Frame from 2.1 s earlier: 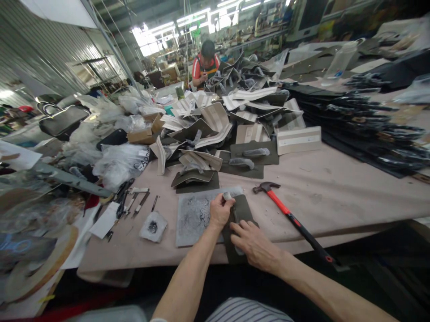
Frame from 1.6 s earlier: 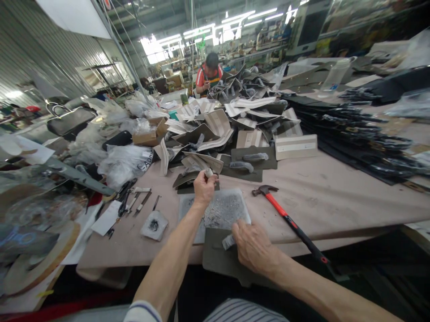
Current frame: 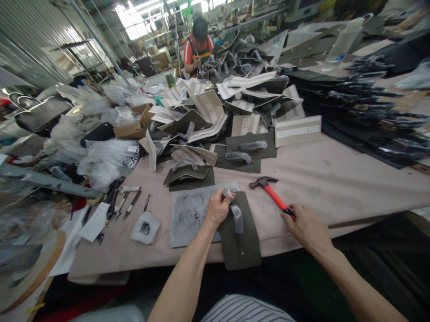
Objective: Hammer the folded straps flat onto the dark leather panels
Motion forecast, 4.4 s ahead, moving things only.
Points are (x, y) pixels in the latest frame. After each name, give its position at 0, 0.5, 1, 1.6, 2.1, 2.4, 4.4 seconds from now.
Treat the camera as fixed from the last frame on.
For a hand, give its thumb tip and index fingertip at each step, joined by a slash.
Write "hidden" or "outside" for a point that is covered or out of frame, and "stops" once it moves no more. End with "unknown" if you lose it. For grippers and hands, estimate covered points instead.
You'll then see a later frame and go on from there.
red and black claw hammer: (285, 208) (283, 208) (296, 179) (306, 180) (273, 205) (293, 194) (279, 206)
dark leather panel with wrapped strap: (187, 172) (187, 172) (187, 172) (187, 172) (187, 172) (187, 172) (176, 176)
left hand: (232, 196)/(232, 195) (232, 197)/(233, 196) (235, 199)/(236, 200) (234, 200)/(237, 201) (233, 201)/(236, 203) (234, 201)/(237, 202) (210, 201)/(207, 199)
right hand: (285, 212)/(291, 210) (285, 212)/(288, 211) (290, 183)/(286, 192) (294, 195)/(298, 206) (278, 207)/(289, 217) (291, 203)/(302, 214) (187, 193)/(188, 188)

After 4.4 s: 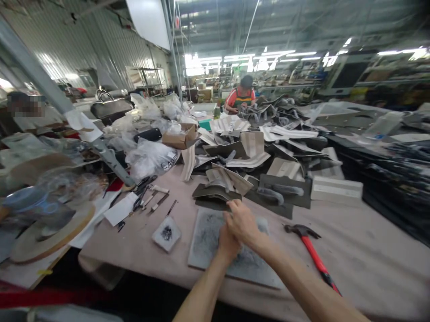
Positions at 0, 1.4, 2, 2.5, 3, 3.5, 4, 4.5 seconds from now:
red and black claw hammer: (314, 257) (314, 257) (324, 266) (330, 241) (385, 224) (319, 257) (332, 269) (332, 269)
small metal punch tool: hidden (255, 219) (255, 218) (261, 222) (262, 223) (262, 226) (248, 209) (254, 217)
dark leather panel with wrapped strap: (216, 191) (268, 263) (269, 266) (269, 266) (269, 266) (269, 266) (265, 269) (269, 274)
left hand: (242, 227)/(240, 224) (264, 223)/(259, 217) (262, 223)/(260, 220) (263, 228)/(266, 227) (263, 230)/(267, 230) (265, 231)/(267, 228) (257, 213)/(254, 213) (263, 223)/(258, 216)
right hand: (226, 211)/(225, 206) (261, 259)/(260, 249) (321, 270)/(327, 273) (323, 244)/(323, 256) (347, 234)/(346, 245) (314, 257)/(317, 262) (271, 271)/(264, 267) (262, 252)/(265, 241)

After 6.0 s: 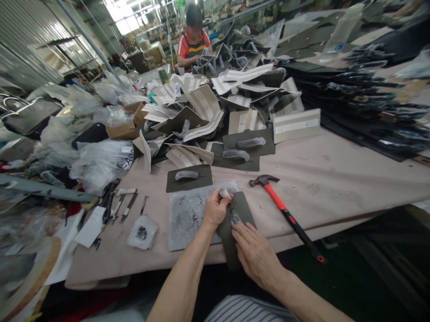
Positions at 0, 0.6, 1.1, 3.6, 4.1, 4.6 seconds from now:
small metal punch tool: (224, 193) (223, 194) (226, 196) hidden hidden (214, 195)
dark leather panel with wrapped strap: (189, 178) (189, 178) (189, 178) (189, 178) (189, 178) (185, 159)
left hand: (230, 198)/(229, 196) (231, 197)/(229, 196) (231, 201)/(232, 199) (214, 198)/(216, 203) unknown
right hand: (241, 246)/(231, 233) (239, 244)/(230, 233) (256, 221)/(255, 210) unknown

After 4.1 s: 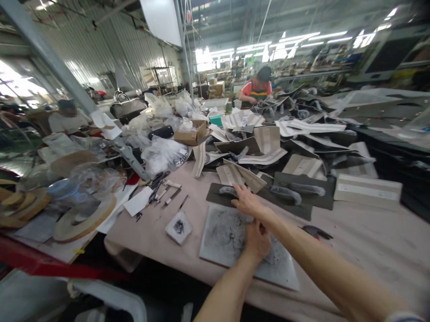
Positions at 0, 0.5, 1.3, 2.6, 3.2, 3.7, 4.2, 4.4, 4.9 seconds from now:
red and black claw hammer: (322, 237) (322, 237) (322, 237) (350, 278) (418, 234) (345, 267) (347, 273) stops
small metal punch tool: hidden (263, 220) (271, 214) (280, 221) (282, 224) (280, 226) (264, 210) (259, 212) (242, 207)
dark leather panel with wrapped strap: (228, 194) (243, 175) (278, 263) (287, 269) (287, 269) (287, 269) (283, 263) (285, 269) (282, 267)
right hand: (233, 199)/(232, 186) (252, 178)/(249, 164) (282, 255)/(278, 254) (340, 274)/(344, 283) (387, 241)/(398, 259) (345, 268)/(350, 279) (279, 261)/(276, 259) (284, 262)/(280, 246) (295, 273)/(274, 257)

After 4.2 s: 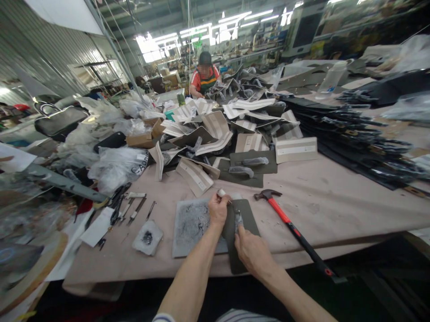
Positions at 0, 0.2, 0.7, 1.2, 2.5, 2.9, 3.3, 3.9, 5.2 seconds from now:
red and black claw hammer: (287, 222) (287, 222) (287, 222) (287, 222) (287, 222) (285, 220) (281, 222) (281, 197) (248, 210)
small metal punch tool: (221, 194) (217, 198) (198, 200) (198, 198) (224, 202) (230, 207) (228, 207) (228, 206) hidden
left hand: (230, 197)/(228, 198) (225, 198)/(222, 198) (207, 200)/(204, 200) (207, 198)/(204, 198) (229, 205)/(229, 204) (230, 211)/(233, 207) stops
right hand: (238, 235)/(237, 234) (239, 235)/(237, 221) (246, 241)/(231, 234) (237, 223)/(244, 226) (230, 236)/(231, 223) (275, 224)/(278, 218) (274, 216)/(277, 223) (264, 206)/(271, 215) unknown

